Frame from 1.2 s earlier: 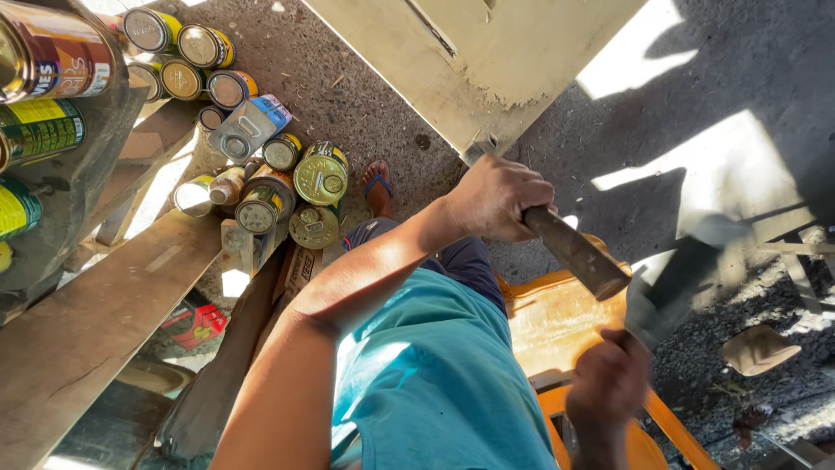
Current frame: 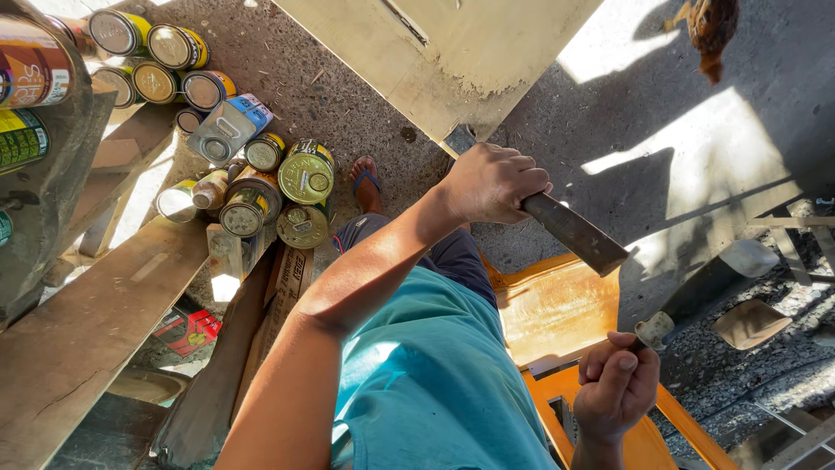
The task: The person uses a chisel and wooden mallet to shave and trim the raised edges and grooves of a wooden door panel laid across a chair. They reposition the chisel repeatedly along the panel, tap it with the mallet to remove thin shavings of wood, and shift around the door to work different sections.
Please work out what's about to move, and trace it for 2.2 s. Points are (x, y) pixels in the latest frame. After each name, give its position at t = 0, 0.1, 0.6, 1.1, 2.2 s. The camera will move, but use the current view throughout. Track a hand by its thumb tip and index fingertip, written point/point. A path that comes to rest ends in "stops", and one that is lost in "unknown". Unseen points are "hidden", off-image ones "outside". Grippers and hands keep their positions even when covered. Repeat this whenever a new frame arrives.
chisel with dark handle: (543, 208) (544, 205) (550, 195) (562, 222) (377, 286)
dark-bladed hand tool used as a mallet: (691, 298) (713, 310) (774, 370) (745, 274) (575, 159)
left hand: (533, 199)/(538, 189) (539, 195)/(539, 185) (544, 189)/(549, 180) (556, 225)/(546, 228) (389, 293)/(378, 305)
right hand: (629, 353)/(612, 340) (652, 359)/(631, 344) (708, 392)/(711, 375) (678, 314)/(655, 310) (580, 183)/(583, 188)

